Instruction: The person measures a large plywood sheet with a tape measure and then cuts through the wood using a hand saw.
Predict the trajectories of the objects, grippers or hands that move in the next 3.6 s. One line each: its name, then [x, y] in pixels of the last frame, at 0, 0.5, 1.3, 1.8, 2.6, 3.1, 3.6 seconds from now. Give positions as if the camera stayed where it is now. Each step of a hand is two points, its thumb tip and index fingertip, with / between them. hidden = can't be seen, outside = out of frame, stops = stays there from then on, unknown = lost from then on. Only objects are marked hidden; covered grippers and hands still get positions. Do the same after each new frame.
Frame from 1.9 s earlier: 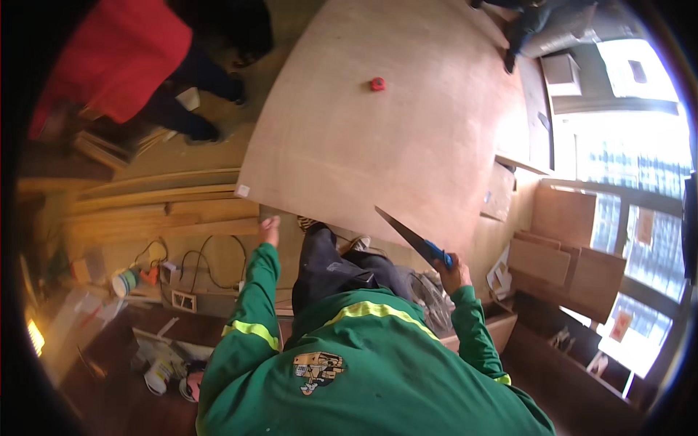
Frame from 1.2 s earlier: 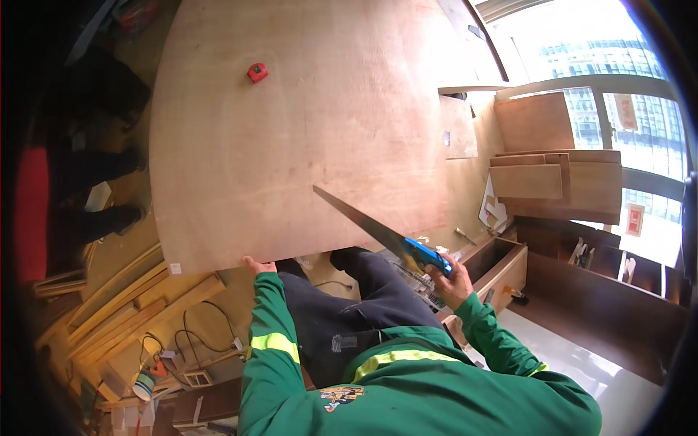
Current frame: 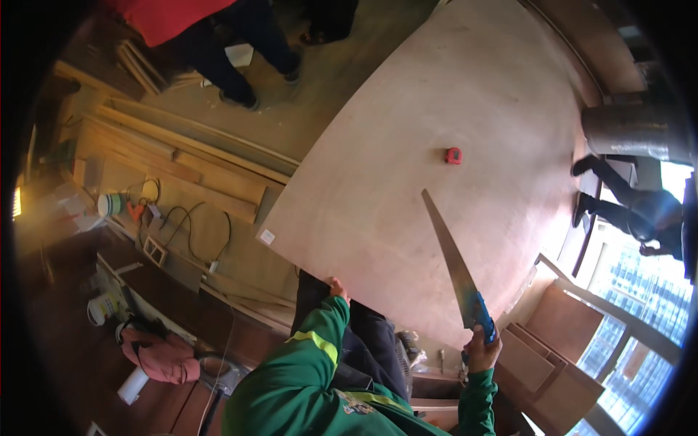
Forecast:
hand saw with blue handle: [460, 276] [417, 214] [354, 139] [392, 141] [407, 194] stops
left hand: [336, 277]/[338, 282] [312, 144]/[298, 139] [316, 137]/[318, 143] [316, 138]/[316, 143] [299, 129]/[297, 135] [301, 207]/[290, 195] [308, 236]/[306, 230]
right hand: [479, 326]/[480, 324] [458, 274]/[460, 278] [392, 170]/[398, 161] [410, 201]/[421, 188] [399, 244]/[405, 224] [374, 294]/[382, 275] [378, 315]/[380, 309]

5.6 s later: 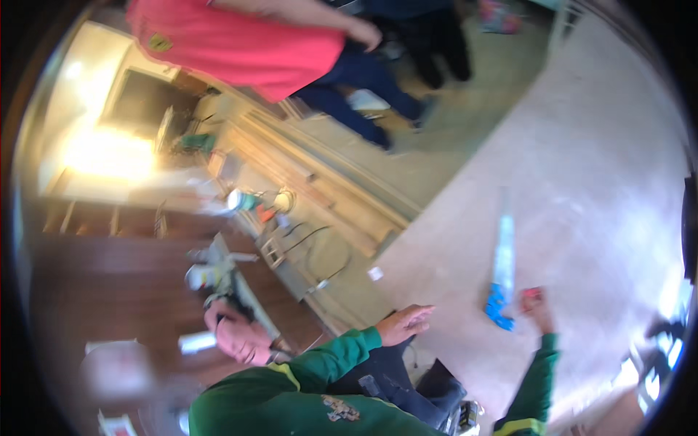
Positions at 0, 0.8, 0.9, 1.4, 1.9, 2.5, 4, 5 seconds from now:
red tape measure: [531, 296] [451, 434] outside outside outside outside outside [556, 424]
left hand: [425, 325]/[432, 309] [448, 402]/[443, 405] [461, 357]/[460, 365] [575, 310]/[574, 319] [622, 358]/[611, 369] [589, 415]/[585, 418] [471, 332]/[467, 323] [543, 334]/[553, 303]
right hand: [527, 296]/[528, 297] [449, 426]/[457, 419] outside outside outside outside [570, 422]/[564, 423] [560, 415]/[555, 413]

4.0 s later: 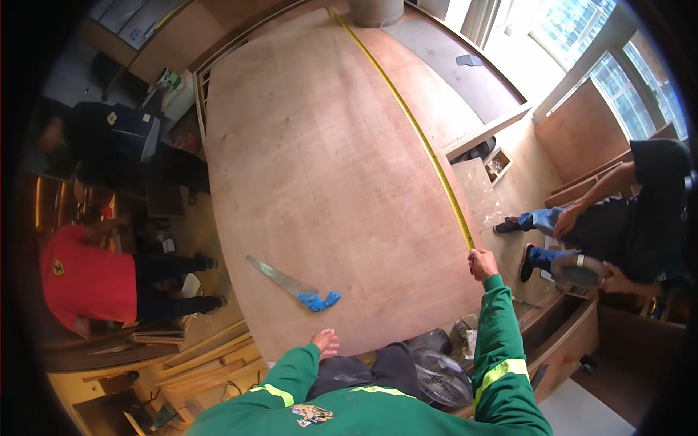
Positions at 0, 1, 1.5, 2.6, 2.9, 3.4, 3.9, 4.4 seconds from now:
red tape measure: [477, 259] [487, 262] [485, 262] [486, 259] [489, 261] [431, 278] [352, 283] [323, 291]
left hand: [333, 332]/[332, 331] [370, 271]/[348, 255] [369, 270]/[342, 249] [367, 270]/[341, 248] [369, 272]/[343, 249] [329, 299]/[316, 289] [305, 366]/[296, 363] [245, 401]/[245, 398]
right hand: [473, 252]/[471, 260] [485, 252]/[483, 257] [487, 256]/[487, 260] [486, 253]/[488, 259] [489, 255]/[490, 261] [427, 268]/[425, 273] [348, 269]/[346, 272] [315, 279]/[316, 282]

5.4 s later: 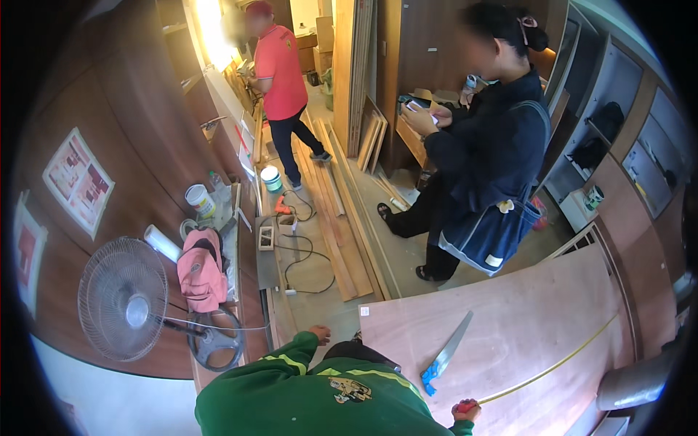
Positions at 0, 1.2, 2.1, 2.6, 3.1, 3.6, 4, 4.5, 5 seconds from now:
red tape measure: [466, 408] [475, 409] [458, 376] [454, 354] [438, 324] [434, 305] [434, 305] [435, 311] [434, 317]
left hand: [329, 331]/[330, 330] [345, 338]/[344, 338] [331, 338]/[331, 335] [320, 331]/[321, 327] [332, 278]/[333, 277] [367, 266]/[367, 266] [347, 276]/[347, 277] [348, 275]/[346, 275] [355, 275]/[354, 275]
right hand: [475, 400]/[474, 400] [485, 401]/[483, 402] [469, 369]/[466, 368] [463, 348]/[461, 347] [449, 319]/[447, 318] [445, 301]/[441, 299] [445, 300]/[442, 299] [446, 306]/[443, 305] [444, 312]/[442, 311]

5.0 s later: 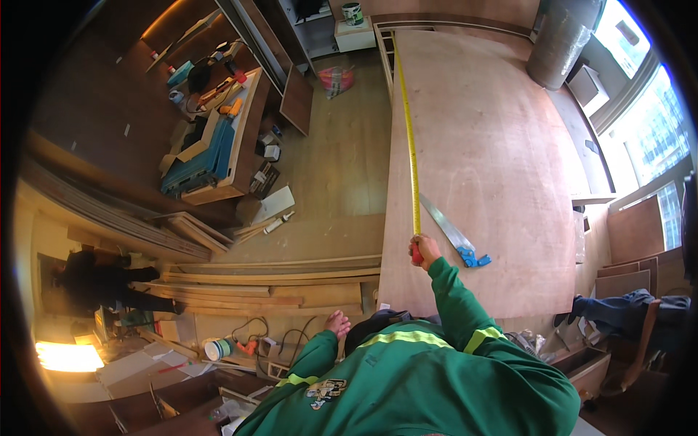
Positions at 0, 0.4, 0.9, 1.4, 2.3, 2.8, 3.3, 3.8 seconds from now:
red tape measure: [417, 252] [413, 253] [410, 252] [406, 251] [393, 259] [385, 310] [376, 307] [373, 307]
left hand: [341, 313]/[340, 311] [337, 314]/[336, 313] [337, 317]/[335, 316] [335, 318]/[334, 317] [364, 287]/[368, 287] [386, 267]/[388, 273] [382, 268]/[384, 276] [382, 269]/[384, 276]
right hand: [415, 239]/[412, 240] [411, 239]/[409, 241] [409, 239]/[407, 241] [405, 238]/[403, 241] [391, 247]/[389, 251] [383, 292]/[378, 299] [376, 292]/[371, 299] [374, 292]/[369, 299]

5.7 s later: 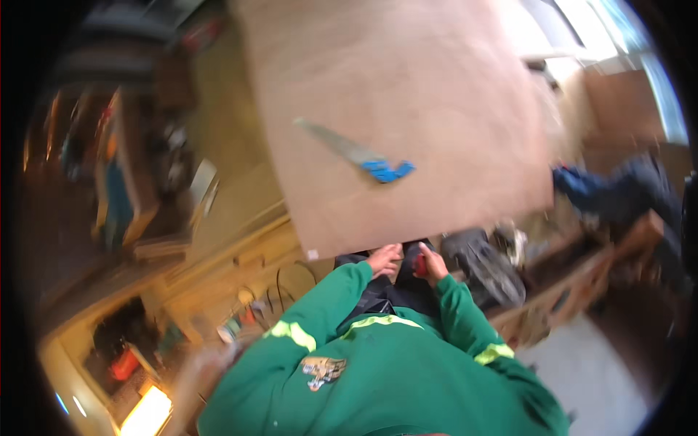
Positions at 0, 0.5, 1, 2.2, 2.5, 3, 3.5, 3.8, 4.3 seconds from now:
hand saw with blue handle: [356, 154] [356, 154] [356, 154] [355, 129] [335, 151] [369, 222] [337, 191] [313, 177] [277, 184]
red tape measure: [421, 264] [333, 264] [374, 303] [434, 348] hidden hidden hidden hidden hidden
left hand: [392, 246]/[392, 248] [329, 246]/[334, 246] [357, 304]/[361, 300] [432, 341]/[432, 351] [335, 303]/[329, 309] [303, 226]/[300, 228] [319, 232]/[312, 236] [332, 224]/[327, 226] [287, 176]/[297, 181]
right hand: [415, 242]/[410, 255] [375, 247]/[384, 247] [392, 175]/[393, 166] [397, 162]/[396, 137] [378, 175]/[377, 155] [401, 249]/[401, 230] [399, 222]/[396, 204] [375, 184]/[369, 170] [302, 173]/[301, 164]

